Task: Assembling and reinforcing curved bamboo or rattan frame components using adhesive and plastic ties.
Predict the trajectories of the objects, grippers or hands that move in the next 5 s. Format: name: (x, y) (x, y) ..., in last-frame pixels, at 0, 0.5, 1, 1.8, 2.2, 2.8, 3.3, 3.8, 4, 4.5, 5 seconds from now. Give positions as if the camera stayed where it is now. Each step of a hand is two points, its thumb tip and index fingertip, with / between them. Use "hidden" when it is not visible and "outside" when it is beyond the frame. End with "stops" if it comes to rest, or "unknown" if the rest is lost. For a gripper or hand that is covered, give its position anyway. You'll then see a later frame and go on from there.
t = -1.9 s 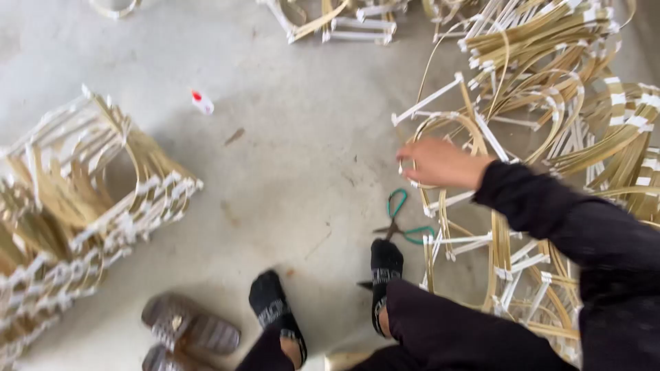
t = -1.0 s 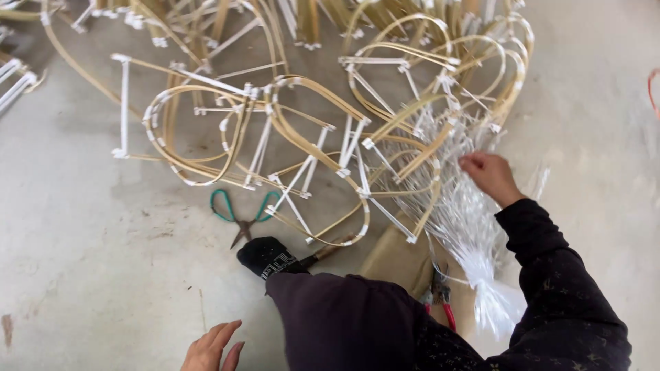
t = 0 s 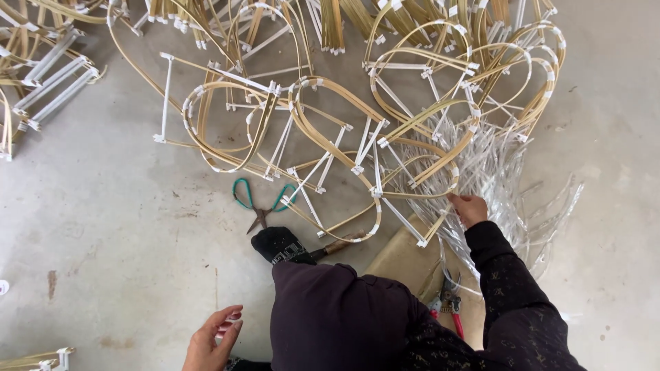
white plastic tie strips: hidden hidden hidden (141, 265) (130, 336) (162, 272) (116, 306) (179, 252) (212, 264) (206, 256) (213, 258)
U-shaped bamboo frame: (211, 113) (211, 113) (211, 113) (211, 113) (211, 113) (211, 113) (211, 113) (211, 113) (211, 113) (177, 110) (52, 221)
left hand: (238, 322)/(240, 308) (231, 319)/(233, 310) (228, 322)/(230, 311) (131, 274)/(154, 246) (32, 323)/(52, 305) (136, 257)/(152, 243) (74, 297)/(95, 272) (160, 294)/(174, 287) (184, 307)/(192, 307) (186, 298)/(195, 303) (195, 293)/(201, 293)
right hand: (448, 193)/(453, 203) (469, 185)/(468, 189) (462, 168)/(464, 172) (183, 250)/(183, 252) (486, 115)/(497, 122) (342, 108)/(334, 104) (119, 299)/(151, 300) (170, 169)/(191, 179) (237, 170)/(263, 169) (170, 135)/(169, 126) (144, 218)/(130, 221)

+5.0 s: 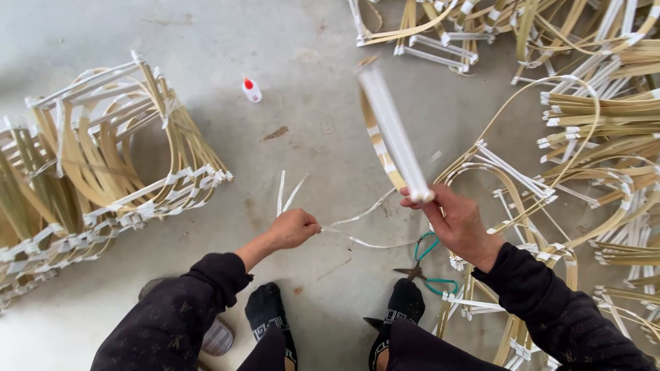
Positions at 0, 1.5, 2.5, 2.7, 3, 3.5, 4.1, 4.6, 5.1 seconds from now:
white plastic tie strips: (351, 227) (331, 240) (350, 213) (355, 208) (362, 202) (383, 192) (372, 170) (375, 165) (377, 160)
U-shaped bamboo frame: (392, 134) (394, 210) (374, 213) (380, 224) (384, 280) (382, 313) (381, 281) (354, 251) (334, 229)
left hand: (317, 228)/(315, 230) (318, 211)/(321, 233) (324, 249)/(341, 234) (316, 279)/(332, 267) (303, 270)/(329, 255) (369, 229)/(394, 215) (352, 211)/(381, 206) unknown
right hand: (424, 200)/(415, 189) (422, 163)/(410, 128) (417, 184)/(403, 184) (420, 193)/(406, 179) (404, 201)/(396, 186) (361, 228)/(352, 212) (472, 242)/(463, 226) outside outside

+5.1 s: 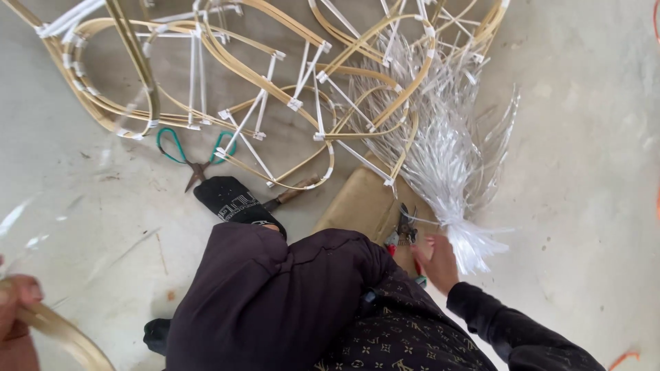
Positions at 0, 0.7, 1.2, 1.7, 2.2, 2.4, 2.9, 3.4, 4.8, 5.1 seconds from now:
white plastic tie strips: (52, 216) (1, 288) outside outside outside outside outside outside (47, 246) (85, 226)
red-handled pruning shears: (405, 239) (359, 193) outside outside outside (6, 336) (236, 194) hidden hidden hidden
U-shaped bamboo frame: (57, 330) outside outside outside outside outside outside (94, 268) (51, 248) (77, 233)
left hand: (14, 285)/(13, 271) (58, 284)/(75, 259) outside/(2, 320) outside (8, 359)/(17, 333) (48, 320)/(51, 297) outside (5, 279)/(18, 273) (41, 262)/(83, 259) (87, 252)/(76, 261)
right hand: (413, 250)/(428, 238) (372, 186)/(366, 168) (86, 278)/outside (73, 312)/outside (97, 283)/(22, 289) (113, 266)/(73, 265) (273, 179)/(265, 168) (204, 188)/(143, 198) (120, 177)/(148, 182) (167, 146)/(178, 145)

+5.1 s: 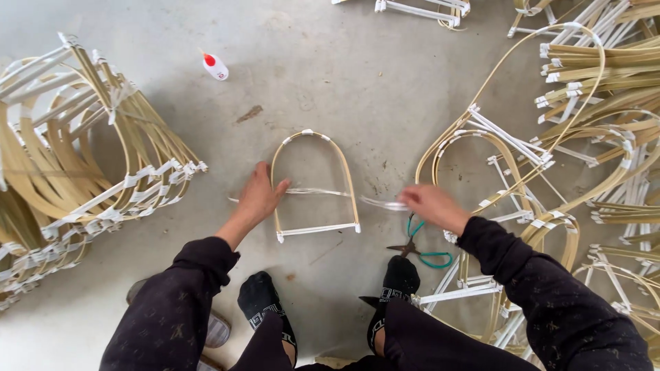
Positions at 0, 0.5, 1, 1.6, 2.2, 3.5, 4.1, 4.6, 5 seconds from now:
white plastic tie strips: (325, 193) (315, 210) stops
U-shaped bamboo frame: (480, 170) (468, 143) (314, 192) (309, 187) (309, 187) (309, 187) hidden hidden hidden
U-shaped bamboo frame: (541, 88) (541, 88) (541, 88) (455, 101) (445, 85) (320, 177) hidden hidden hidden
U-shaped bamboo frame: hidden hidden hidden hidden hidden (479, 121) (339, 165) (319, 187) (272, 156)
U-shaped bamboo frame: hidden hidden hidden hidden hidden (485, 119) (362, 164) (346, 197) (395, 118)
left hand: (283, 181)/(268, 171) (285, 211)/(273, 181) (278, 184)/(271, 171) (274, 188)/(261, 165) (266, 178)/(257, 162) (288, 186)/(270, 161) (287, 168)/(290, 132) (264, 167)/(276, 136) (207, 149)/(216, 121)
right hand: (401, 199)/(402, 203) (491, 112)/(494, 107) (323, 145)/(321, 127) (450, 86)/(453, 84) (407, 109)/(415, 96) (476, 151)/(482, 135) (421, 200)/(404, 166) (385, 224)/(356, 186) (394, 164)/(379, 132)

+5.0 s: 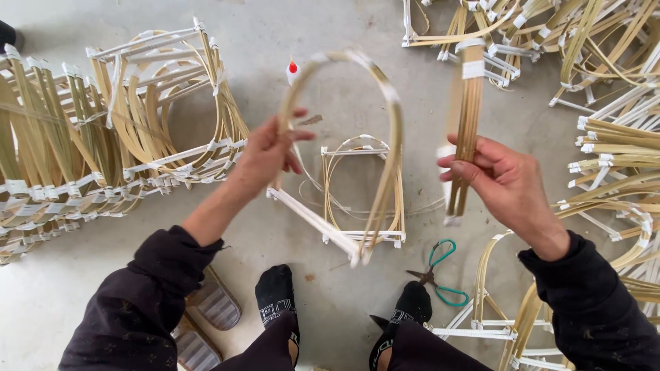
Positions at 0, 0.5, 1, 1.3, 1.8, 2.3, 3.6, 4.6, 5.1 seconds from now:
U-shaped bamboo frame: (335, 155) (321, 134) (357, 188) (355, 190) (356, 190) (364, 186) (364, 186) (364, 186) hidden
U-shaped bamboo frame: (464, 134) (357, 194) (362, 185) (362, 185) hidden hidden hidden hidden hidden
U-shaped bamboo frame: hidden hidden hidden hidden hidden hidden (528, 168) (240, 31) (333, 155)
U-shaped bamboo frame: hidden hidden hidden hidden hidden hidden (526, 147) (470, 165) (364, 185)
left hand: (293, 133)/(304, 113) (271, 139)/(277, 126) (322, 182)/(320, 164) (321, 189)/(314, 175) (325, 197)/(318, 168) (314, 189)/(303, 165) (394, 138)/(374, 82) (153, 38)/(168, 23) (259, 112)/(268, 94)
right hand: (453, 174)/(444, 145) (404, 205)/(388, 206) (409, 195)/(404, 174) (401, 203)/(403, 183) (400, 201)/(405, 174) (556, 204)/(587, 216) (647, 156)/(592, 179) (469, 247)/(453, 250) (388, 250)/(385, 240)

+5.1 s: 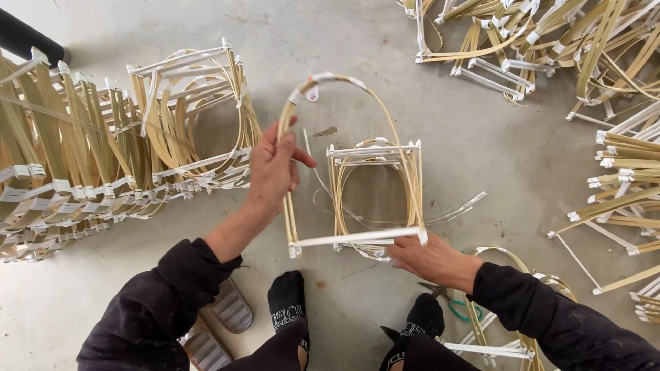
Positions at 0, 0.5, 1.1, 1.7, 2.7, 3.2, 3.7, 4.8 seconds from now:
U-shaped bamboo frame: (351, 170) (382, 205) (381, 196) (381, 196) hidden hidden hidden hidden
U-shaped bamboo frame: (495, 304) (495, 304) (494, 300) (485, 150) (380, 202) stops
U-shaped bamboo frame: hidden hidden (540, 307) (540, 307) (549, 272) (584, 153) hidden (384, 201)
U-shaped bamboo frame: hidden hidden hidden hidden (523, 261) (511, 99) (504, 148) (442, 148)
left hand: (287, 131)/(295, 116) (344, 174)/(345, 162) (339, 194)/(338, 165) (340, 188)/(337, 165) (340, 188)/(338, 161) (333, 175)/(327, 157) (335, 164)/(335, 150) (329, 181)/(331, 167)
right hand: (399, 263)/(395, 254) (423, 198)/(421, 185) (469, 314)/(485, 307) (499, 217)/(498, 202) (534, 260)/(544, 244) (606, 172)/(619, 145) unknown

